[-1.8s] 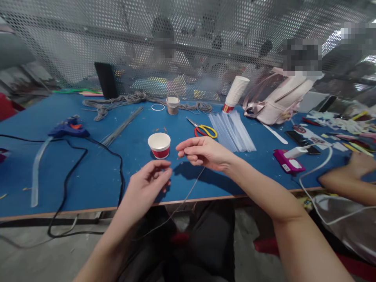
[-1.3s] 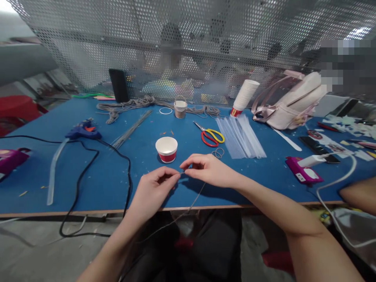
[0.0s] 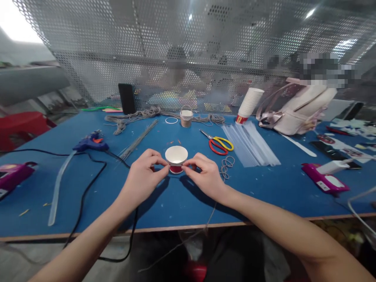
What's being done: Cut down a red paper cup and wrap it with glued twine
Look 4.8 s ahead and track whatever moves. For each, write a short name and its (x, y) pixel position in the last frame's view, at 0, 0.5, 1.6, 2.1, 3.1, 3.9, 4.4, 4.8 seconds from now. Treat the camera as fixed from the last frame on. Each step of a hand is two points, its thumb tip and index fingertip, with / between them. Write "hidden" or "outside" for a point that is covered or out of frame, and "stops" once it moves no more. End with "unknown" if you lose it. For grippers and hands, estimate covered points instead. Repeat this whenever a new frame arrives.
red and white paper cup: (176, 160) (176, 160) (178, 158) (178, 158) (180, 165) (179, 166) (178, 170) (176, 170)
left hand: (170, 166)/(169, 169) (170, 164)/(169, 168) (171, 161)/(174, 157) (174, 162)/(176, 163) (175, 165)/(176, 168) (172, 169)/(174, 172) (170, 169)/(174, 173) (168, 174)/(171, 178)
right hand: (184, 167)/(182, 169) (185, 165)/(183, 168) (186, 163)/(184, 166) (187, 161)/(186, 164) (188, 160)/(186, 162) (187, 164)/(182, 160) (187, 167)/(184, 169) (185, 170)/(183, 174)

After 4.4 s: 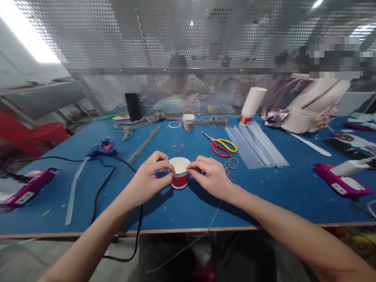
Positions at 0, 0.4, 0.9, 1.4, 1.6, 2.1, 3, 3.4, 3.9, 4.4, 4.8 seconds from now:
left hand: (171, 173)/(175, 176) (169, 177)/(172, 182) (169, 177)/(173, 182) (169, 176)/(172, 182) (168, 176)/(174, 180) (179, 182)/(178, 176) (180, 178)/(177, 183) (180, 176)/(179, 181) (180, 176)/(179, 182) (178, 176)/(178, 182) (177, 175)/(181, 178)
right hand: (188, 170)/(186, 172) (185, 174)/(184, 177) (185, 175)/(184, 178) (185, 174)/(184, 177) (185, 174)/(184, 177) (184, 175)/(184, 177) (184, 175)/(183, 177) (185, 178)/(183, 175) (184, 175)/(182, 178) stops

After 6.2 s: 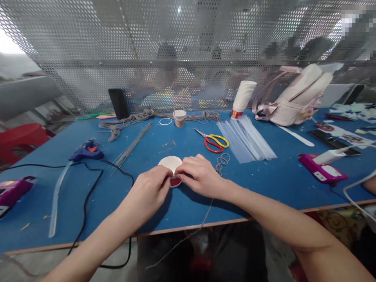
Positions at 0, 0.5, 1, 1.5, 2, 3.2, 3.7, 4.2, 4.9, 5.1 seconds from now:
red and white paper cup: (172, 169) (174, 171) (176, 175) (179, 179) (181, 184) (183, 188) (183, 187) (184, 187) (182, 178) (185, 173)
left hand: (169, 177)/(171, 184) (171, 181)/(172, 186) (175, 178)/(170, 188) (175, 180)/(179, 182) (174, 180)/(176, 186) (173, 182)/(173, 189) (175, 180)/(176, 188) (174, 181)/(176, 188) (173, 178)/(175, 180) (178, 171)/(180, 176)
right hand: (177, 175)/(177, 178) (177, 176)/(177, 180) (179, 175)/(174, 175) (181, 172)/(182, 177) (182, 169)/(184, 174) (183, 169)/(184, 174) (182, 172)/(182, 174) (183, 169)/(184, 172) (185, 169)/(186, 172) (188, 164)/(189, 168)

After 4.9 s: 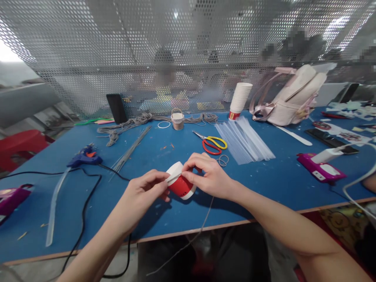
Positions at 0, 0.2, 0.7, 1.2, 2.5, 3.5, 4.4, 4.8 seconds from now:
red and white paper cup: (180, 182) (183, 177) (201, 153) (196, 157) (200, 166) stops
length of grey twine: (212, 201) (213, 198) (218, 179) (216, 172) (218, 175) stops
left hand: (171, 182)/(173, 184) (176, 174)/(178, 179) (197, 146)/(197, 152) (191, 150)/(192, 156) (194, 154)/(193, 165) stops
right hand: (183, 173)/(184, 176) (185, 167)/(186, 171) (201, 141)/(201, 145) (200, 148)/(200, 150) (201, 151)/(201, 154) stops

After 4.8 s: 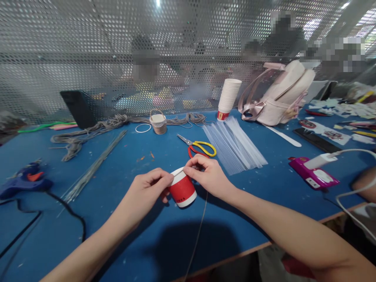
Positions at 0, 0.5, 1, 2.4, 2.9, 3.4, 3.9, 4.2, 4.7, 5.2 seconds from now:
red and white paper cup: (182, 188) (182, 188) (179, 181) (175, 171) (175, 170) (170, 166) (171, 165) (172, 168) (178, 176) (176, 180)
left hand: (175, 176)/(175, 188) (175, 175)/(175, 188) (171, 173)/(171, 186) (167, 168)/(169, 168) (167, 167)/(166, 172) (162, 166)/(161, 167) (164, 172)/(165, 166) (167, 174)/(166, 172) (178, 176)/(174, 176) (181, 186)/(172, 176)
right hand: (184, 169)/(186, 172) (184, 169)/(186, 172) (185, 167)/(184, 169) (188, 174)/(191, 174) (191, 179)/(185, 178) (188, 180)/(188, 177) (191, 167)/(189, 162) (187, 175)/(183, 179) (185, 179)/(184, 182) (185, 180)/(184, 179)

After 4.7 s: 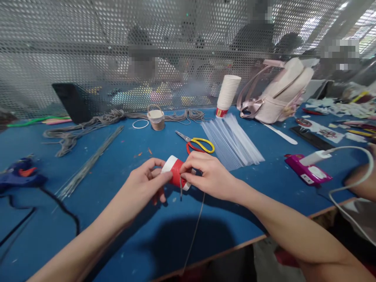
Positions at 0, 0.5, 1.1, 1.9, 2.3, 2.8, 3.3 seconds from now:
length of grey twine: (203, 200) (204, 198) (205, 194) (205, 187) (205, 188) (205, 190) (205, 183)
left hand: (176, 172)/(172, 172) (179, 182)/(170, 173) (179, 184)/(174, 172) (162, 167)/(165, 170) (163, 169)/(167, 170) (170, 170)/(171, 175) (170, 169)/(172, 179)
right hand: (183, 175)/(182, 178) (183, 177)/(182, 176) (188, 173)/(189, 178) (189, 165)/(188, 163) (187, 168)/(184, 166) (188, 175)/(186, 173) (193, 155)/(191, 153)

